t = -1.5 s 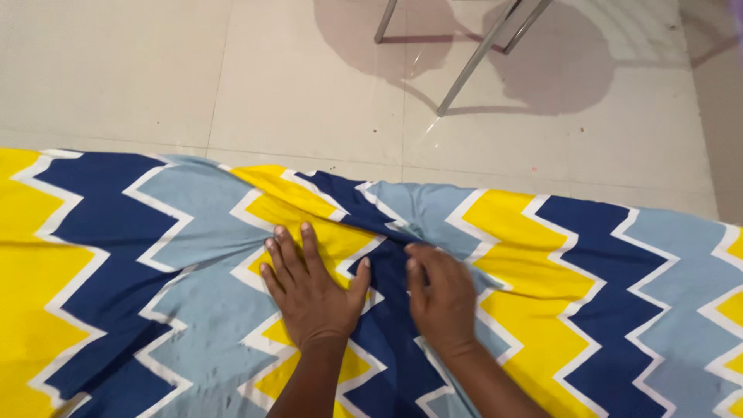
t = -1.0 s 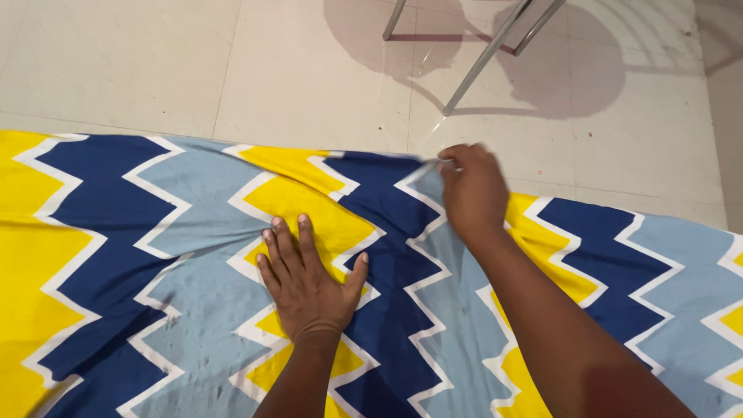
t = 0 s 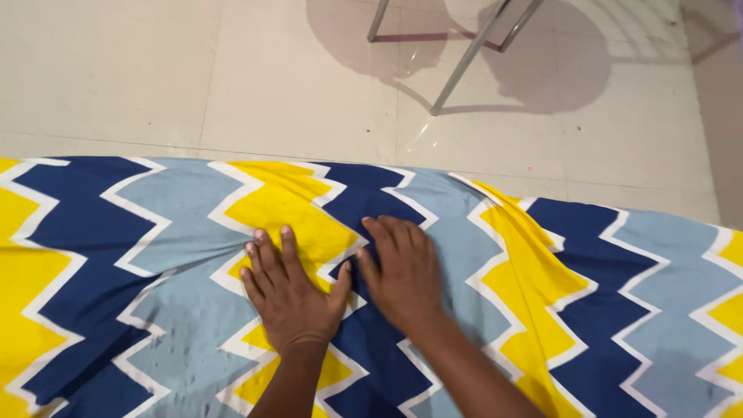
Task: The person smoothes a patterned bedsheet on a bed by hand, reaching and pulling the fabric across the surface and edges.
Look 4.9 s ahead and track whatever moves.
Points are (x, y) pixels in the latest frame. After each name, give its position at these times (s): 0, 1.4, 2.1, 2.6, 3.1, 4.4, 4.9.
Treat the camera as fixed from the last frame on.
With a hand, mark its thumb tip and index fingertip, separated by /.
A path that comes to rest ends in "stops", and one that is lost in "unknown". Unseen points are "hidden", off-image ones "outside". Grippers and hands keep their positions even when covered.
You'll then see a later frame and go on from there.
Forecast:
yellow and blue zigzag bedsheet: (360, 296) (314, 295) (340, 284) (413, 284) (435, 290) (448, 274) (440, 269)
left hand: (347, 265)/(282, 228) (346, 221)/(330, 182) (357, 245)/(332, 198) (359, 247)/(323, 199) (358, 240)/(323, 192) (462, 251)/(423, 201) (465, 251)/(427, 200)
right hand: (364, 252)/(370, 223) (355, 277)/(373, 230) (361, 245)/(367, 206) (518, 197)/(523, 179) (516, 207)/(534, 187) (496, 223)/(517, 200) (501, 155)/(493, 150)

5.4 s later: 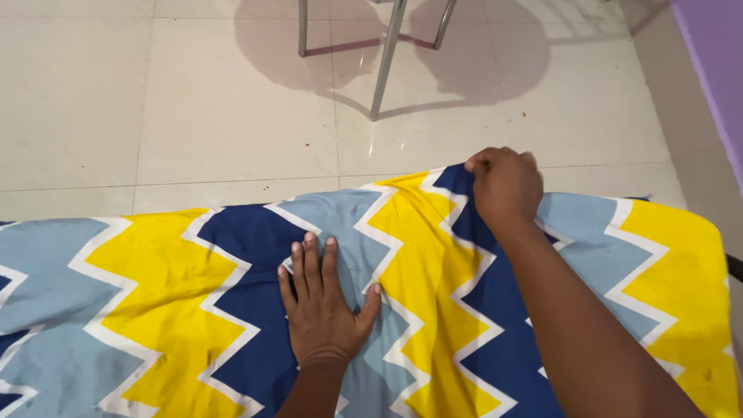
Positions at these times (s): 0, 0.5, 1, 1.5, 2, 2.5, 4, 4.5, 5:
yellow and blue zigzag bedsheet: (383, 308) (366, 308) (356, 308) (372, 312) (397, 327) (417, 332) (432, 314) (441, 319) (449, 309)
left hand: (373, 284)/(327, 240) (372, 285)/(325, 239) (372, 281)/(327, 237) (372, 282)/(321, 236) (362, 284)/(314, 239) (380, 289)/(330, 250) (480, 308)/(457, 251) (476, 304)/(452, 249) (477, 299)/(453, 245)
right hand: (467, 169)/(464, 170) (356, 243)/(378, 196) (333, 228)/(360, 197) (299, 215)/(341, 209) (492, 266)/(533, 226) (502, 267)/(542, 224) (584, 189)/(582, 176) (520, 248)/(538, 236) (512, 233)/(534, 198)

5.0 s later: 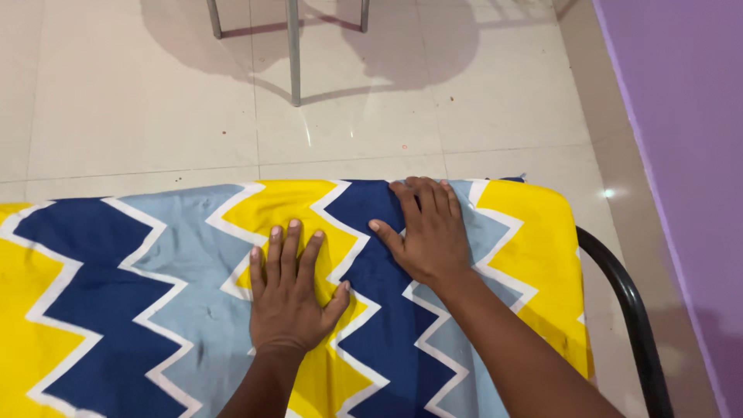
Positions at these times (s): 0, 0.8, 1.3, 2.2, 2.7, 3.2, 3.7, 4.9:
yellow and blue zigzag bedsheet: (308, 302) (299, 332) (286, 351) (298, 355) (321, 344) (359, 348) (396, 335) (393, 318)
left hand: (344, 288)/(316, 236) (354, 268)/(317, 214) (353, 265)/(315, 211) (364, 375)/(339, 327) (359, 379)/(329, 328) (447, 343)/(431, 303) (479, 328)/(467, 286) (480, 328)/(460, 285)
right hand: (372, 221)/(397, 183) (393, 319)/(423, 271) (393, 307)/(417, 262) (396, 318)/(425, 274) (446, 332)/(471, 283) (471, 330)/(494, 283) (489, 328)/(488, 281) (575, 267)/(563, 263)

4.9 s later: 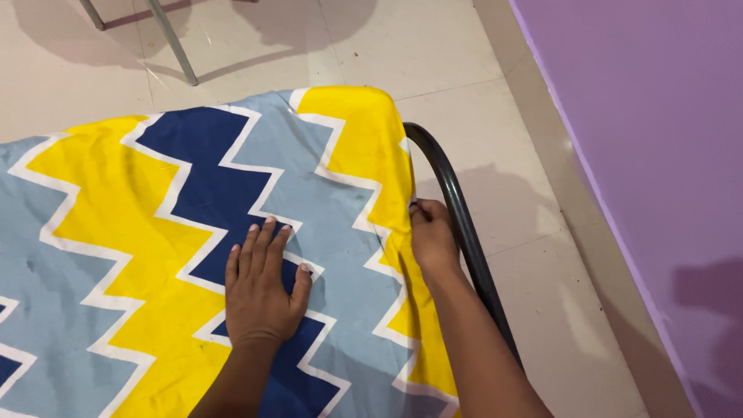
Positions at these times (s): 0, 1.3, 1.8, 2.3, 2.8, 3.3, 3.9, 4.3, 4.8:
yellow and blue zigzag bedsheet: (232, 267) (228, 275) (232, 280) (227, 302) (234, 296) (216, 327) (186, 350) (220, 338) (234, 336)
left hand: (302, 268)/(284, 229) (299, 265)/(280, 225) (301, 264)/(277, 223) (354, 316)/(338, 275) (347, 318)/(340, 276) (352, 314)/(337, 271) (394, 391)/(354, 341) (350, 380)/(318, 339) (352, 381)/(315, 339)
right hand: (417, 209)/(414, 207) (397, 246)/(424, 231) (404, 272)/(424, 253) (369, 306)/(389, 264) (388, 276)/(408, 238) (416, 346)/(448, 306) (405, 389)/(429, 343) (373, 399)/(377, 348) (362, 350)/(366, 302)

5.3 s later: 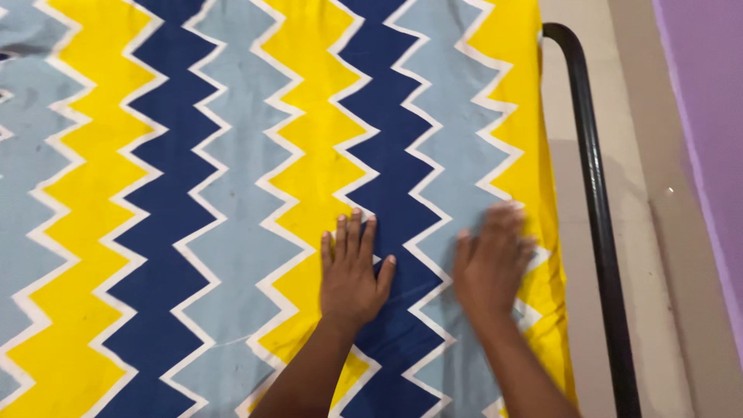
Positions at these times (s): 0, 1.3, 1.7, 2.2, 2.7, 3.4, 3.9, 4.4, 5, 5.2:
yellow and blue zigzag bedsheet: (279, 211) (226, 224) (253, 243) (279, 270) (273, 279) (254, 279) (264, 293) (295, 287) (300, 282) (291, 278)
left hand: (390, 258)/(370, 219) (302, 274)/(283, 233) (316, 261)/(298, 222) (403, 315)/(397, 273) (286, 296)/(244, 252) (264, 307)/(225, 261) (322, 354)/(306, 297) (258, 306)/(203, 269) (418, 318)/(417, 277) (413, 320)/(390, 271)
right hand: (463, 235)/(496, 207) (398, 258)/(425, 229) (412, 246)/(438, 221) (416, 267)/(430, 238) (414, 270)/(438, 240) (418, 267)/(445, 238) (377, 275)/(402, 242) (353, 295)/(375, 257) (447, 267)/(483, 243) (456, 267)/(500, 247)

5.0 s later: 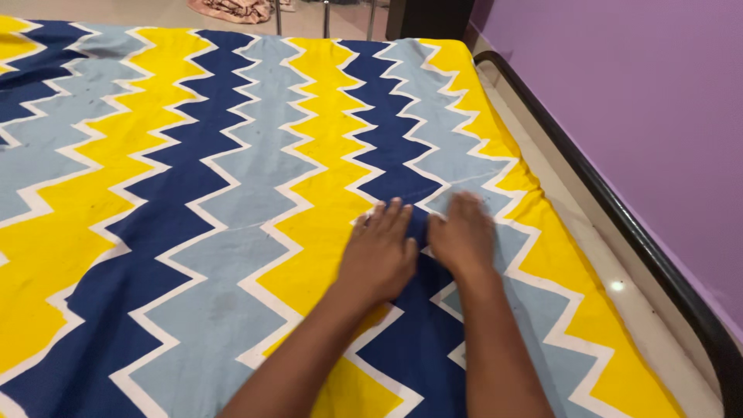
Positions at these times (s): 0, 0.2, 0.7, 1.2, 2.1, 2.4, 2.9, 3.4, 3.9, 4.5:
yellow and blue zigzag bedsheet: (290, 235) (281, 233) (281, 235) (265, 236) (233, 239) (226, 240) (211, 241) (190, 237) (207, 238) (208, 238)
left hand: (413, 240)/(406, 204) (408, 245)/(380, 207) (322, 244)/(290, 208) (347, 237)/(329, 197) (236, 255)/(214, 211) (244, 257)/(215, 214) (236, 252)/(209, 217) (147, 212)/(119, 208) (243, 235)/(235, 197) (210, 242)/(185, 202)
right hand: (433, 213)/(460, 190) (442, 215)/(477, 195) (359, 244)/(375, 210) (359, 241)/(366, 208) (346, 227)/(376, 196) (358, 223)/(383, 198) (284, 235)/(304, 203) (267, 233)/(286, 205) (299, 230)/(317, 202) (315, 231)/(335, 206)

